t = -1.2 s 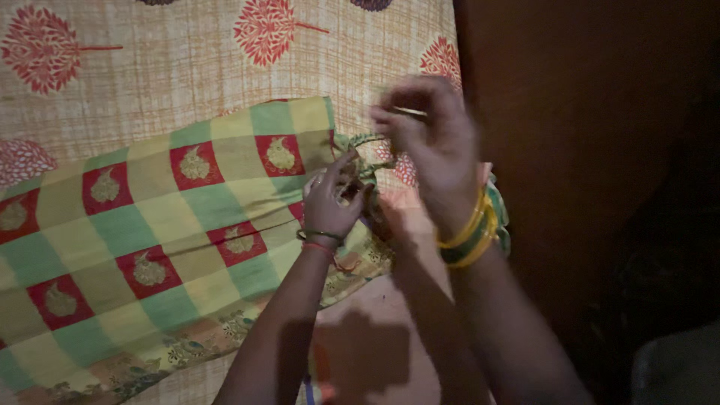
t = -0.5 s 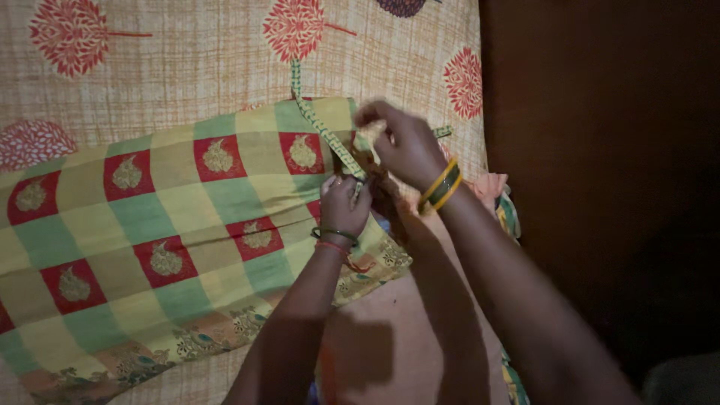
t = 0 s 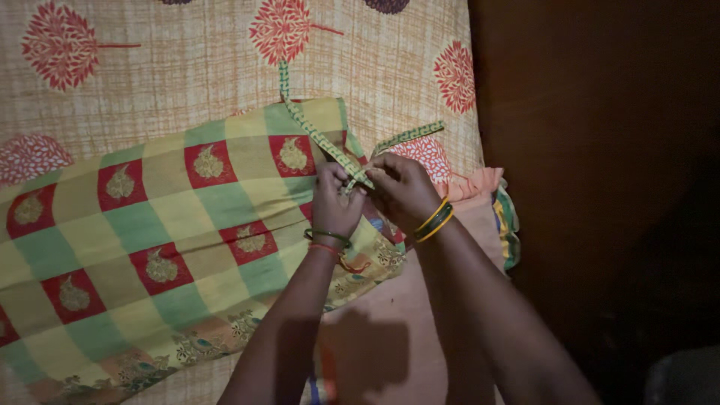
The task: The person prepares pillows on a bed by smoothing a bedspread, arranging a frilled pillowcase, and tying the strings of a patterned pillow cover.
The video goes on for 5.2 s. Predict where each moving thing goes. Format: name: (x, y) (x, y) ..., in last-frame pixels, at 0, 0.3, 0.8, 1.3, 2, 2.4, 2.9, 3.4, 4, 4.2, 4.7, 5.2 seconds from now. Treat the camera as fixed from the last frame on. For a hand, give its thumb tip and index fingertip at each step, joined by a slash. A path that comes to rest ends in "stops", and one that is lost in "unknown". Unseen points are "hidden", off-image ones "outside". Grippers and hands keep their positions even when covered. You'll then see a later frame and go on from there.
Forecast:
green patterned tie string: (318, 137) (320, 137) (335, 144) (339, 146) (346, 148) (348, 144) (356, 152) (353, 179) (341, 144) (345, 138) (357, 138) (363, 149)
left hand: (361, 186)/(343, 172) (349, 185)/(337, 159) (353, 183)/(347, 165) (348, 186)/(341, 168) (365, 185)/(362, 175) (376, 191)/(367, 179) (372, 178)/(364, 174) (357, 146)/(361, 132) (346, 161)/(334, 171) (381, 169)/(367, 169) (368, 164)/(367, 161) (360, 168)/(358, 166)
right hand: (370, 174)/(365, 171) (372, 179)/(364, 178) (374, 171)/(371, 169) (363, 187)/(370, 183) (384, 176)/(376, 183) (388, 175)/(381, 179) (387, 176)/(381, 183) (387, 176)/(378, 183) (384, 177)/(376, 179) (382, 177)/(376, 178) (386, 176)/(379, 175) (383, 172)/(382, 173)

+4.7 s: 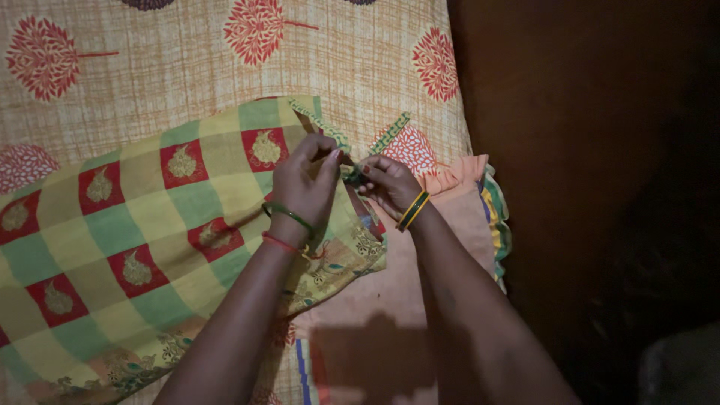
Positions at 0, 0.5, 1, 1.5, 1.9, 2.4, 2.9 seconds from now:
green patterned tie string: (324, 128) (326, 138) (323, 147) (380, 134) (378, 140) (328, 141) (331, 142)
green patterned tie string: (386, 138) (386, 138) (384, 139) (396, 127) (399, 128) (367, 131) (376, 140)
left hand: (336, 154)/(336, 151) (324, 157)/(323, 156) (314, 172)/(315, 170) (373, 137)/(365, 128) (364, 152)/(359, 143) (323, 177)/(321, 173) (333, 182)/(329, 179)
right hand: (368, 169)/(362, 168) (365, 165)/(365, 166) (365, 167)/(367, 167) (381, 163)/(375, 158) (370, 169)/(366, 158) (361, 152)/(366, 127) (346, 177)/(346, 175)

